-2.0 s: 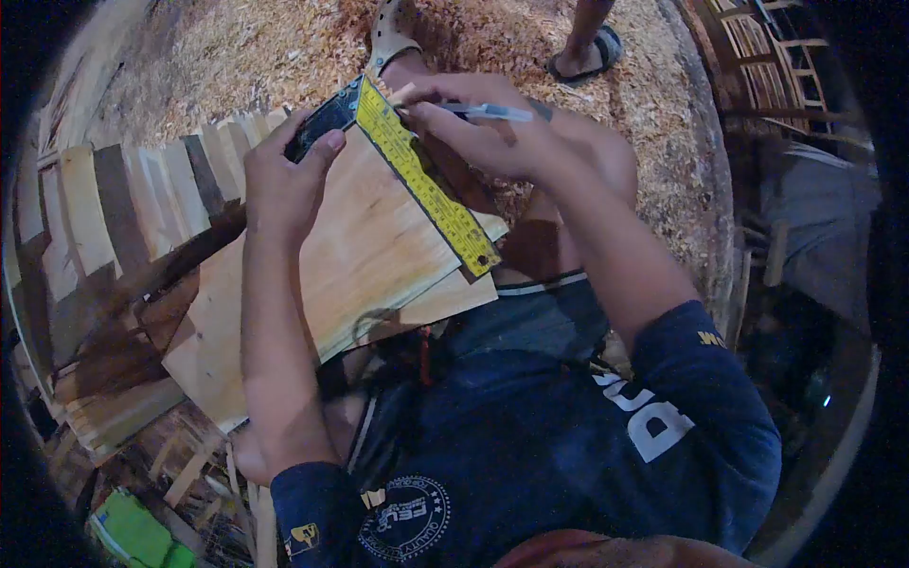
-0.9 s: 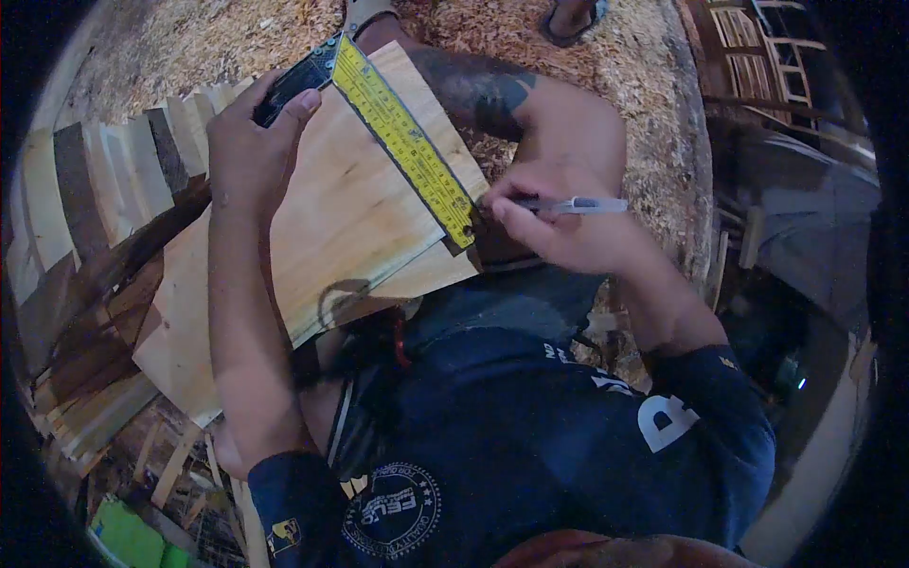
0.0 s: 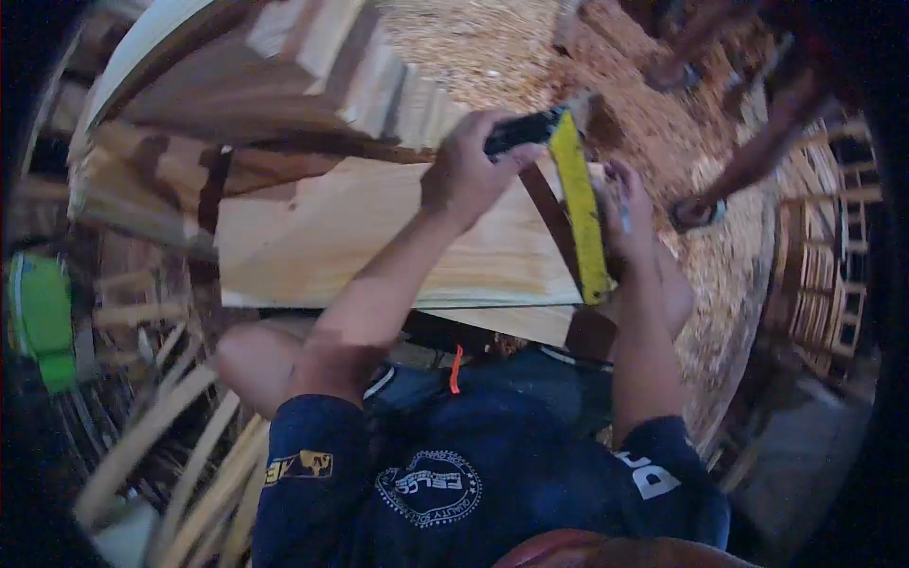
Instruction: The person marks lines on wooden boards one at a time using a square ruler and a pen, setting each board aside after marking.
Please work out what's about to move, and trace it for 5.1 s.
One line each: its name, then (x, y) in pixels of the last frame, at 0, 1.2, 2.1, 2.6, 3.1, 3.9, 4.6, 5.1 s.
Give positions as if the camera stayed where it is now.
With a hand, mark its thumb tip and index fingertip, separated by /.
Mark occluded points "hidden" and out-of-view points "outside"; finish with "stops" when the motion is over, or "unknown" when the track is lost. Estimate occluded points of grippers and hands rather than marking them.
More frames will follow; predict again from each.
try square with yellow blade: (572, 185) hidden (292, 249) (310, 245) (329, 233) (487, 216) (547, 256) (565, 257)
pen: (623, 206) (694, 236) (364, 293) (365, 278) (381, 261) (530, 259) (565, 317) (662, 291)
wooden board: (398, 239) (338, 257) (126, 302) (128, 278) (143, 234) (151, 245) stops
left hand: (535, 149)/(508, 119) (273, 286)/(299, 269) (165, 304)/(170, 293) (156, 284)/(155, 281) (148, 248)/(153, 244) (152, 23)/(182, 22) (533, 215)/(535, 180) (557, 208)/(557, 182)
right hand: (600, 178)/(610, 162) (604, 211)/(610, 191) (311, 302)/(314, 245) (328, 290)/(326, 243) (348, 274)/(348, 227) (519, 252)/(521, 220) (554, 301)/(575, 277) (642, 259)/(629, 244)

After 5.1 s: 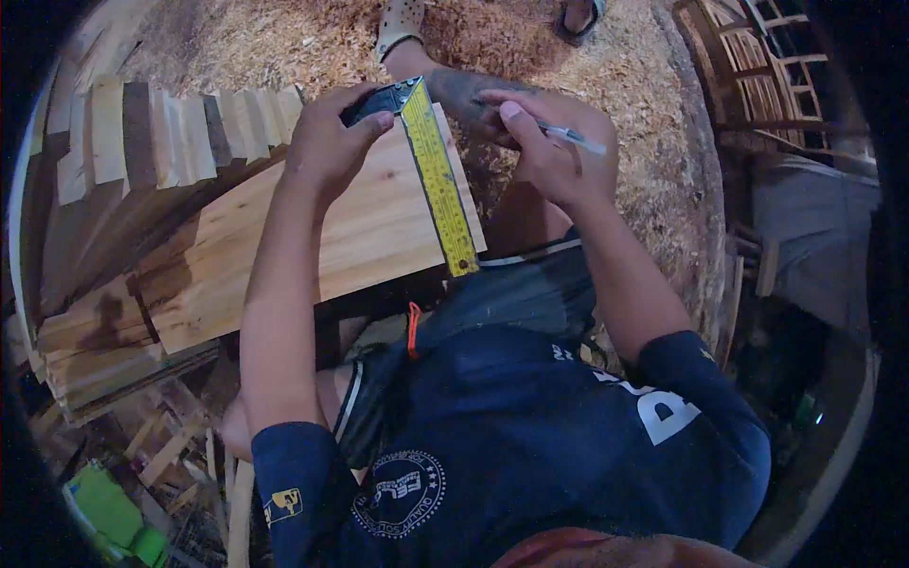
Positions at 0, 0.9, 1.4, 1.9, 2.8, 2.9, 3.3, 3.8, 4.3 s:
try square with yellow blade: (430, 159) (434, 160) (435, 160) (428, 151) (375, 184) (380, 181) (385, 209) (372, 137) (501, 65)
pen: (554, 131) (519, 193) (482, 74) (432, 101) (356, 134) (363, 128) (380, 140) (373, 100) (469, 24)
wooden board: (330, 234) (330, 234) (330, 234) (330, 234) (267, 257) (266, 252) (293, 281) (181, 396) hidden
left hand: (387, 120)/(377, 95) (411, 133)/(377, 93) (401, 127)/(370, 91) (369, 128)/(341, 90) (270, 303)/(283, 302) (272, 304)/(285, 299) (254, 323)/(264, 304) (169, 504)/(161, 469) unknown
right hand: (505, 110)/(485, 104) (474, 180)/(474, 168) (455, 111)/(467, 107) (410, 90)/(391, 69) (328, 147)/(311, 135) (327, 142)/(317, 131) (342, 161)/(332, 146) (338, 99)/(328, 98) outside

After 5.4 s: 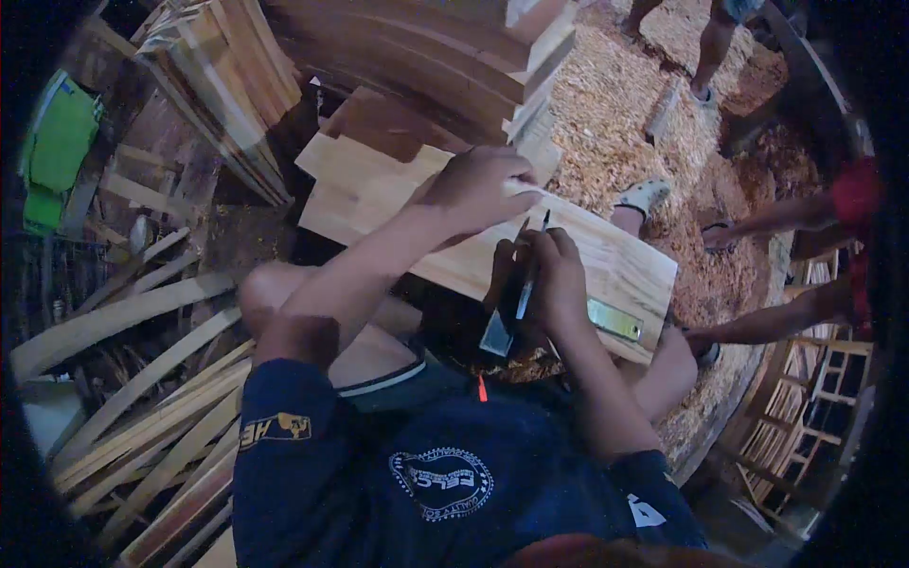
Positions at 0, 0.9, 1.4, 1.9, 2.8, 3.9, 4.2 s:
pen: (530, 277) (785, 210) (722, 311) (701, 317) (695, 310) (706, 337) (691, 320)
streaked wooden board: (476, 241) (468, 261) stops
thick curved pale board: hidden outside (534, 174) (506, 181) (505, 170) (490, 181) (472, 167)
left hand: (538, 197)/(524, 177) (356, 11)/(398, 14) (501, 245)/(469, 230) (342, 141)/(343, 130) (332, 143)/(333, 130) (307, 140)/(305, 124) (298, 134)/(298, 132)
right hand: (532, 251)/(533, 237) (753, 170)/(742, 136) (703, 285)/(715, 265) (682, 290)/(684, 280) (690, 285)/(688, 275) (690, 313)/(687, 302) (676, 301)/(674, 293)

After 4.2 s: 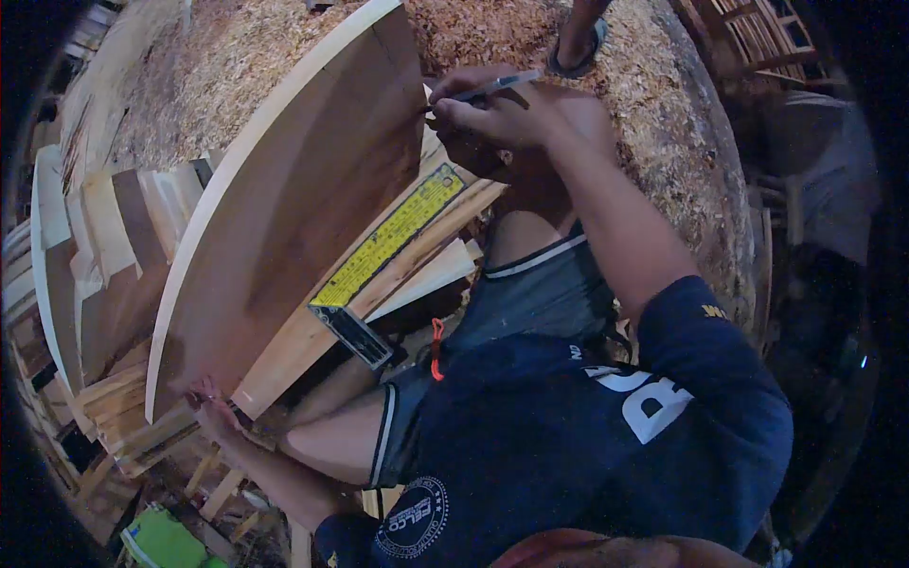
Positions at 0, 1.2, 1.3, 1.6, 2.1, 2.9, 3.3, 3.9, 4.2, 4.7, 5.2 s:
try square with yellow blade: (372, 251) (372, 251) (372, 251) (372, 251) (372, 251) (373, 251) (326, 288) (441, 187) (447, 178) (446, 174) (441, 170)
pen: (487, 88) (482, 88) (480, 90) (526, 63) (518, 46) (454, 42) (433, 42) (513, 71) (537, 65) (483, 102) (496, 113)
streaked wooden board: (348, 277) (348, 277) (348, 277) (348, 277) (348, 277) (348, 277) (334, 235) stops
thick curved pale board: (284, 206) (284, 206) (284, 204) (294, 198) (204, 232) (57, 407) (30, 256) stops
left hand: (196, 385)/(195, 383) (202, 387)/(199, 392) (203, 388)/(198, 389) (205, 389)/(200, 385) (141, 419)/(148, 406) (359, 322)/(284, 298) (302, 354)/(264, 336) (471, 291)/(472, 244) (466, 271)/(473, 219) stops
right hand: (439, 108)/(433, 100) (438, 111)/(432, 99) (439, 112)/(435, 102) (467, 75)/(453, 67) (436, 36)/(416, 22) unknown

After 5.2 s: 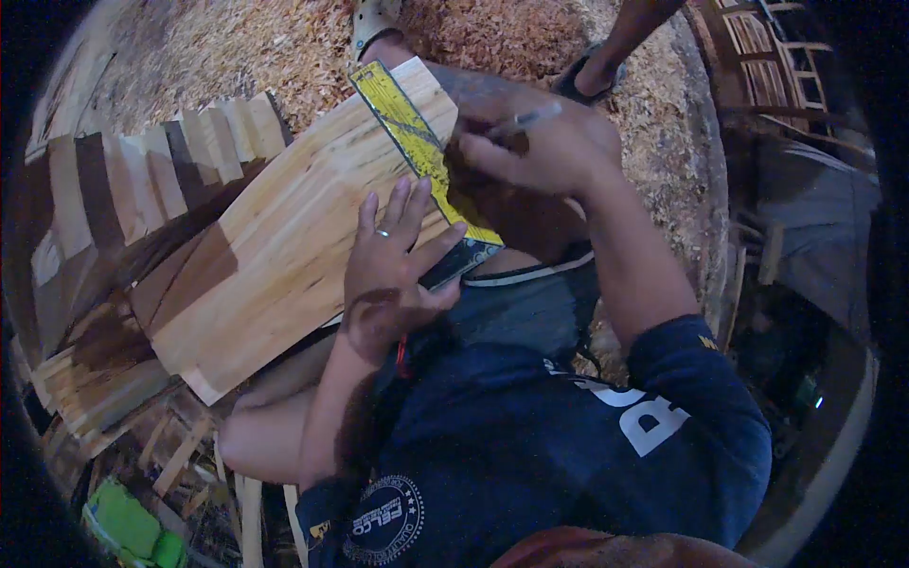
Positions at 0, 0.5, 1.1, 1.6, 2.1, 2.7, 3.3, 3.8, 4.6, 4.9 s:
try square with yellow blade: (432, 170) (434, 173) (439, 171) (402, 219) hidden hidden hidden hidden hidden hidden
pen: (511, 126) (472, 89) (419, 47) hidden hidden hidden (184, 510) (232, 327) (237, 262) (252, 244)
streaked wooden board: (305, 227) (305, 227) (305, 227) (298, 247) (234, 319) (208, 375) (187, 505) (199, 481) (172, 476) (163, 450)
left hand: (446, 281)/(462, 228) (447, 279)/(461, 229) (448, 282)/(461, 228) (411, 339)/(385, 298) unknown
right hand: (469, 142)/(469, 131) (425, 97)/(427, 95) (400, 58)/(401, 57) (446, 85)/(438, 77) (215, 56)/(223, 41) (340, 169)/(351, 119) (179, 512)/(155, 499) (197, 337)/(188, 307) (195, 280)/(206, 235) (208, 258)/(221, 218)

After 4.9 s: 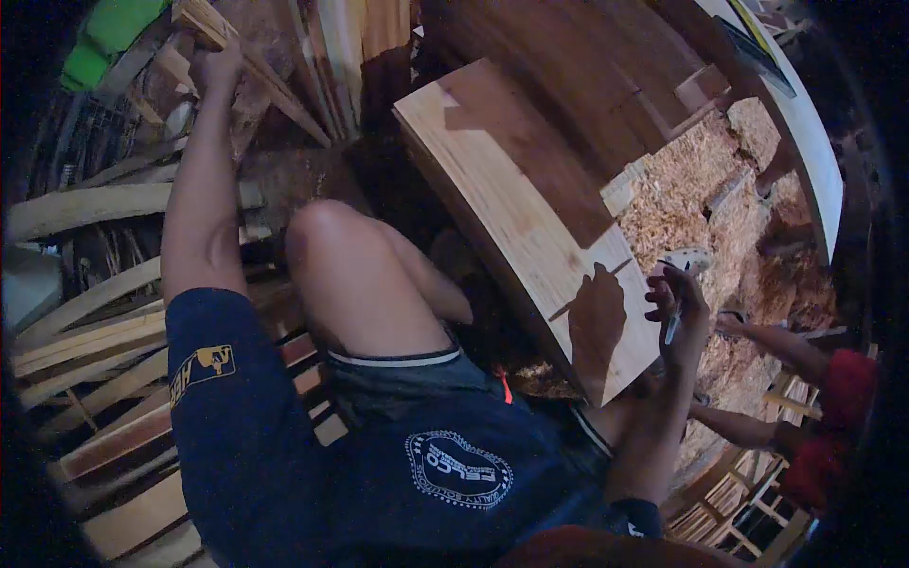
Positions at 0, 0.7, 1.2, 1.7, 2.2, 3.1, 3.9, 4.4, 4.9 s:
try square with yellow blade: (756, 43) (756, 43) (756, 42) (757, 42) (732, 179) (663, 315) (665, 333) (666, 332) (672, 336)
pen: (673, 315) (659, 319) (671, 349) (657, 362) (651, 366) (657, 416) (691, 418) (702, 372) (696, 359)
streaked wooden board: (253, 68) (303, 39) (458, 109) (458, 109) (458, 109) (458, 109) hidden hidden hidden
left hand: (232, 41)/(216, 53) (293, 40)/(286, 33) (459, 60)/(456, 50) (769, 82)/(766, 39) unknown
right hand: (666, 279)/(664, 269) (651, 288)/(655, 277) (673, 339)/(680, 333) (661, 348)/(671, 344) (647, 358)/(671, 345) (659, 400)/(674, 394) (701, 396)/(697, 384) (708, 349)/(703, 335) (696, 343)/(695, 331)

